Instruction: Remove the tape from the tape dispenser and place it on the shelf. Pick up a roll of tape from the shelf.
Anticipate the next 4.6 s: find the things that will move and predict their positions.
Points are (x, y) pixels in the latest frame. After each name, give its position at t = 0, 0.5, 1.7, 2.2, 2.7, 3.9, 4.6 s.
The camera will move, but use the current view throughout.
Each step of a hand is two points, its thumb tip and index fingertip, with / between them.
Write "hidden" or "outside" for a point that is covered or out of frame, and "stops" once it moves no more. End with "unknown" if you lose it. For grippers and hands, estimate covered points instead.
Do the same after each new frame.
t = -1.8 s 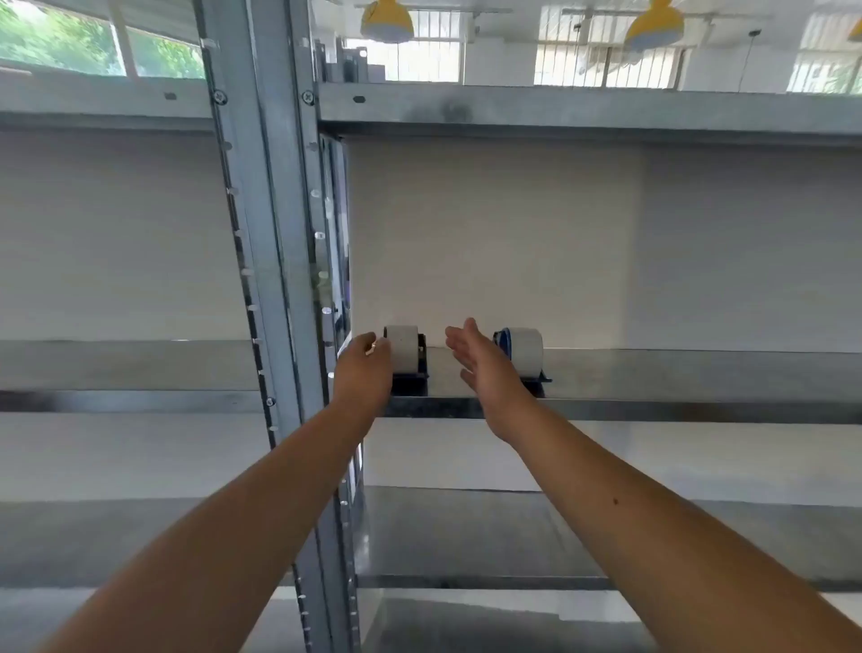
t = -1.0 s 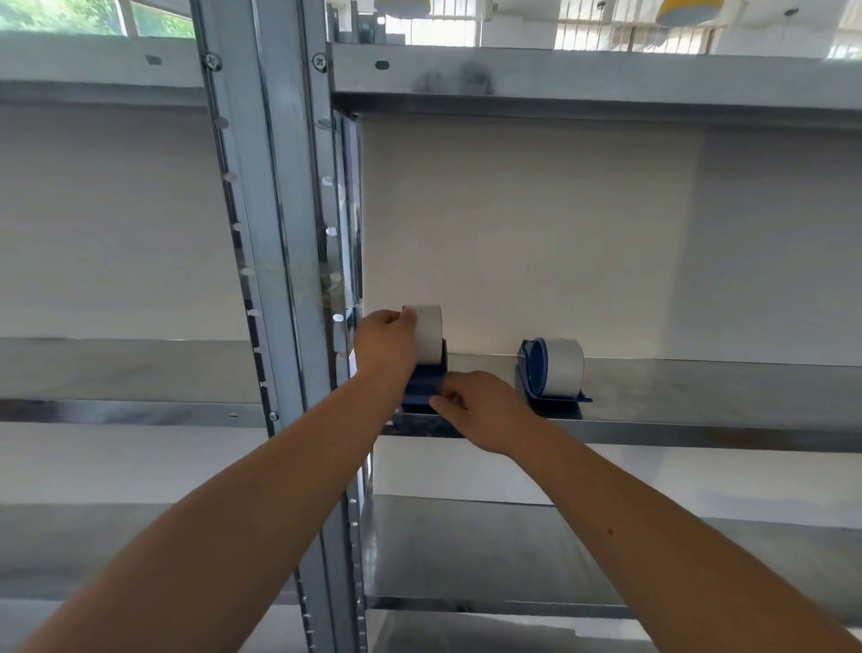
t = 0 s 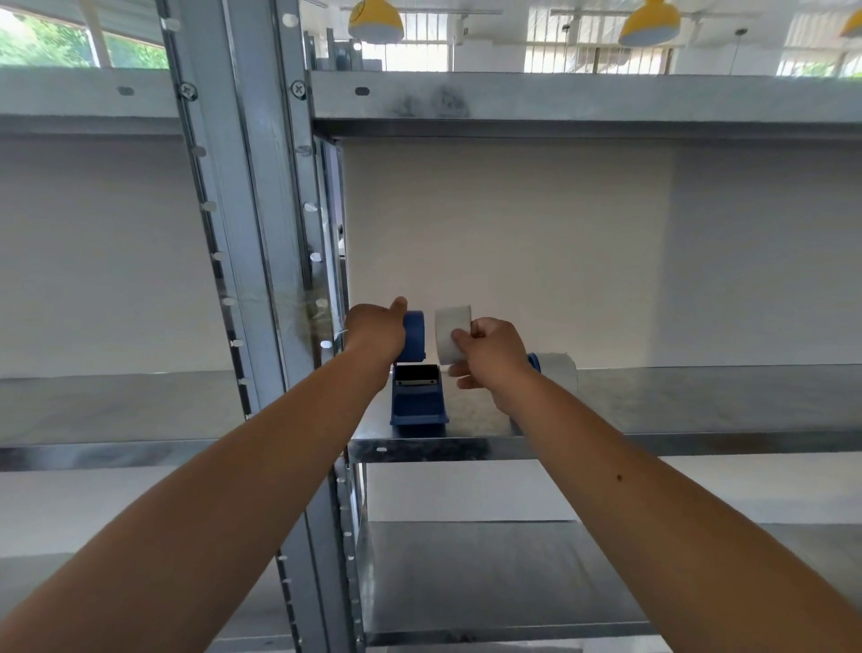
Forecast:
white tape roll: (453, 335) (466, 389) (484, 392) (484, 392) hidden hidden hidden
left hand: (399, 296)/(394, 322) (393, 305)/(388, 331) (618, 294)/(618, 266) outside outside outside outside
right hand: (456, 332)/(456, 339) (477, 403)/(481, 401) (660, 308)/(661, 287) outside unknown

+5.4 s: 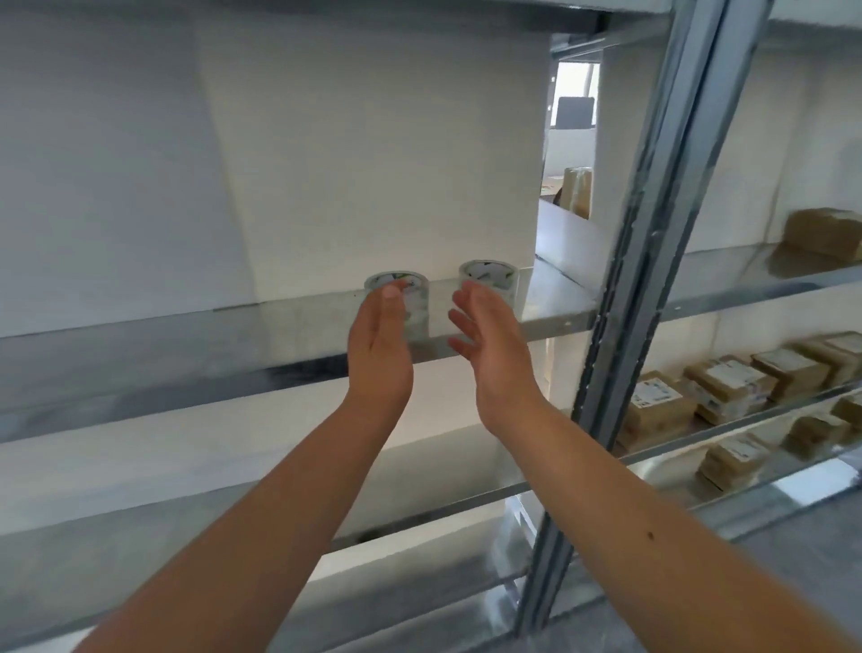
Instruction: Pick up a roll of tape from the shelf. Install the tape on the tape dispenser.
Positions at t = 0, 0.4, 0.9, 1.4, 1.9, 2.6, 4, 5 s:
clear printed tape roll: (401, 296) (410, 289) (421, 280) (433, 270) (434, 280) (239, 377) hidden hidden
left hand: (388, 286)/(412, 282) (454, 262)/(434, 253) (420, 291)/(424, 293) (449, 227)/(426, 254) (426, 216)/(434, 256) (165, 308)/(226, 346) unknown
right hand: (470, 291)/(459, 283) (473, 261)/(466, 252) (500, 257)/(488, 274) (494, 244)/(463, 258) (479, 222)/(432, 255) (274, 293)/(220, 348) unknown

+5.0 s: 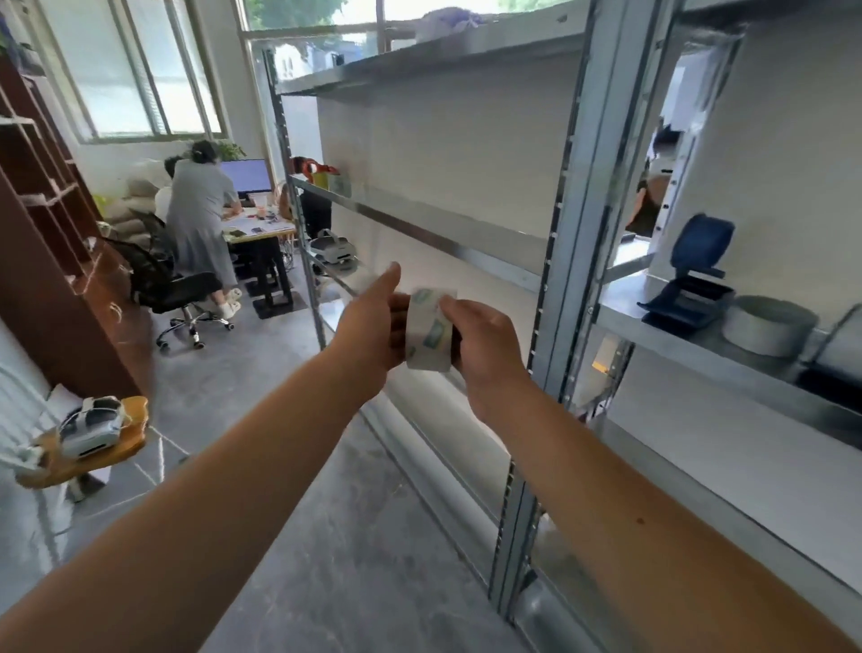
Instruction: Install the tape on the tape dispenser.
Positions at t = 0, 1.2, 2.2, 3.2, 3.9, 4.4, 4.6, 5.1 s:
blue tape dispenser: (694, 277) (694, 277) (679, 292) (724, 191) (720, 175) (707, 184) (711, 183) (707, 209)
clear printed tape roll: (430, 330) (763, 245) (695, 241) (693, 232) (691, 233) (683, 240) (684, 243) (685, 265)
left hand: (401, 265)/(428, 306) (687, 225)/(687, 203) (686, 211)/(709, 217) (710, 192)/(699, 221) (698, 213)/(684, 242) (710, 215)/(702, 229) (710, 224)/(698, 230) (717, 249)/(684, 261)
right hand: (438, 301)/(427, 310) (791, 224)/(770, 236) (716, 221)/(704, 234) (685, 262)/(686, 241) (698, 244)/(692, 240) (728, 205)/(735, 192) (714, 204)/(711, 192) (759, 199)/(736, 200)

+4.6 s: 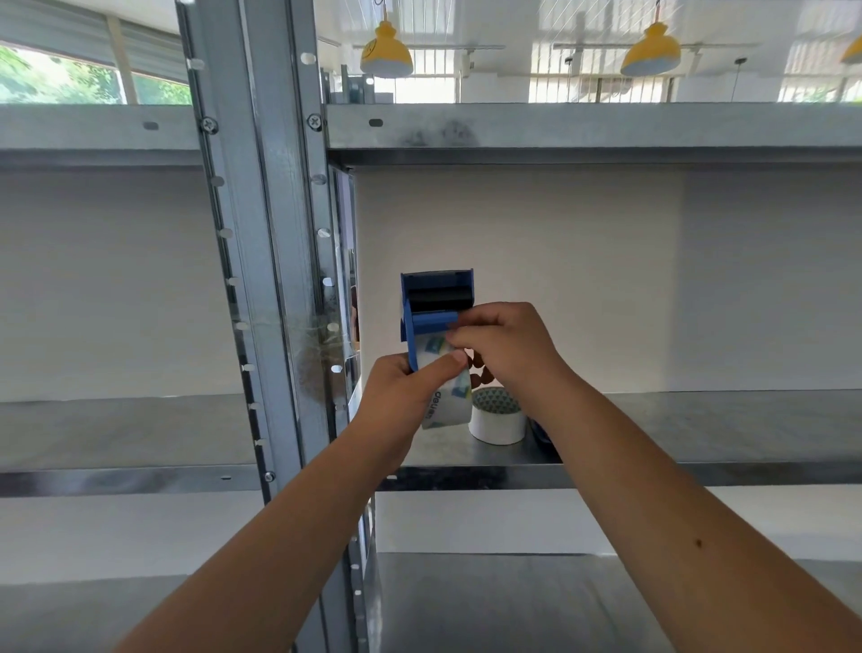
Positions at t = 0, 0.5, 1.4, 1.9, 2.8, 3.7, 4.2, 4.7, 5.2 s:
blue tape dispenser: (434, 314) (438, 338) (452, 353) (442, 354) (420, 336) (436, 423) (434, 435) (439, 442) (451, 416)
clear printed tape roll: (444, 381) (451, 402) (462, 412) (448, 412) (432, 372) (424, 399) (425, 401) (429, 406) (430, 407)
left hand: (458, 356)/(454, 366) (486, 383)/(447, 396) (461, 432)/(495, 410) (446, 420)/(479, 403) (425, 360)/(451, 349) (407, 360)/(415, 392) (418, 363)/(428, 392) (424, 372)/(404, 382) (478, 381)/(461, 347)
right hand: (448, 334)/(445, 325) (472, 321)/(459, 326) (464, 277)/(456, 287) (469, 300)/(457, 299) (454, 355)/(426, 356) (446, 421)/(440, 430) (444, 406)/(433, 421) (458, 399)/(445, 415) (500, 378)/(488, 387)

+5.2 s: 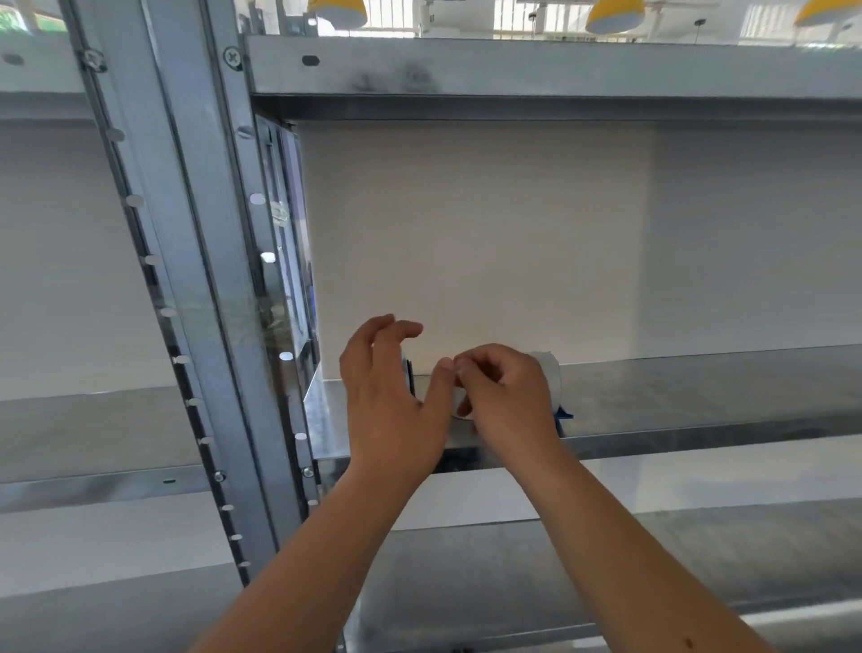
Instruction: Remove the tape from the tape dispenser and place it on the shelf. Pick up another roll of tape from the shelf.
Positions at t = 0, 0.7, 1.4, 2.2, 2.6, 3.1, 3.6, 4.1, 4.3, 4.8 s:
blue tape dispenser: (559, 415) (565, 406) (559, 379) (576, 368) (580, 366) (595, 363) (595, 363) hidden hidden hidden
white tape roll: (547, 377) (540, 376) (534, 324) (579, 364) (577, 383) (583, 383) (583, 383) (583, 383) hidden hidden
left hand: (441, 362)/(421, 326) (543, 364)/(537, 390) (547, 282)/(526, 306) (548, 299)/(521, 329) (547, 294)/(527, 323) (525, 308)/(520, 320) (685, 367)/(666, 334) outside outside outside
right hand: (464, 357)/(453, 367) (562, 362)/(561, 359) (542, 407)/(551, 400) (603, 365)/(589, 360) (598, 389)/(584, 365) (599, 350)/(594, 342) (716, 378)/(709, 337) outside outside unknown

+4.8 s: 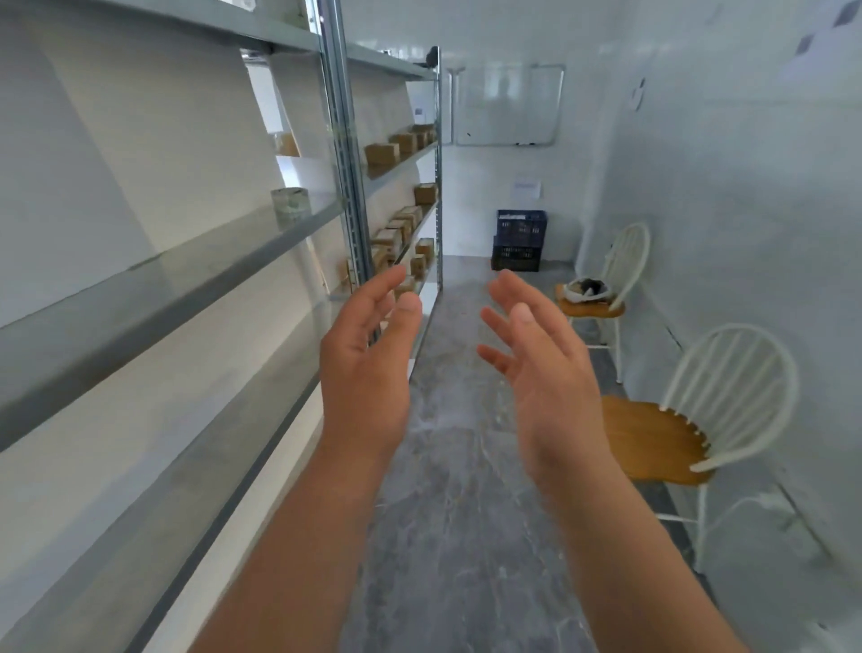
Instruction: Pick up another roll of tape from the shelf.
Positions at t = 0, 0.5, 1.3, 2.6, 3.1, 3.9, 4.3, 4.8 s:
clear printed tape roll: (291, 203) (291, 203) (291, 203) (291, 203) (291, 203) (300, 189) (290, 221) (316, 276)
left hand: (408, 294)/(409, 261) (419, 212)/(416, 195) (471, 172)/(469, 162) (337, 181)/(322, 169) (314, 171)/(304, 164) (316, 153)/(315, 171) (307, 166)/(306, 188) (358, 201)/(337, 227)
right hand: (514, 312)/(503, 274) (469, 222)/(468, 206) (496, 176)/(493, 169) (362, 159)/(351, 155) (345, 156)/(334, 151) (329, 157)/(325, 159) (314, 166)/(303, 186) (325, 197)/(339, 223)

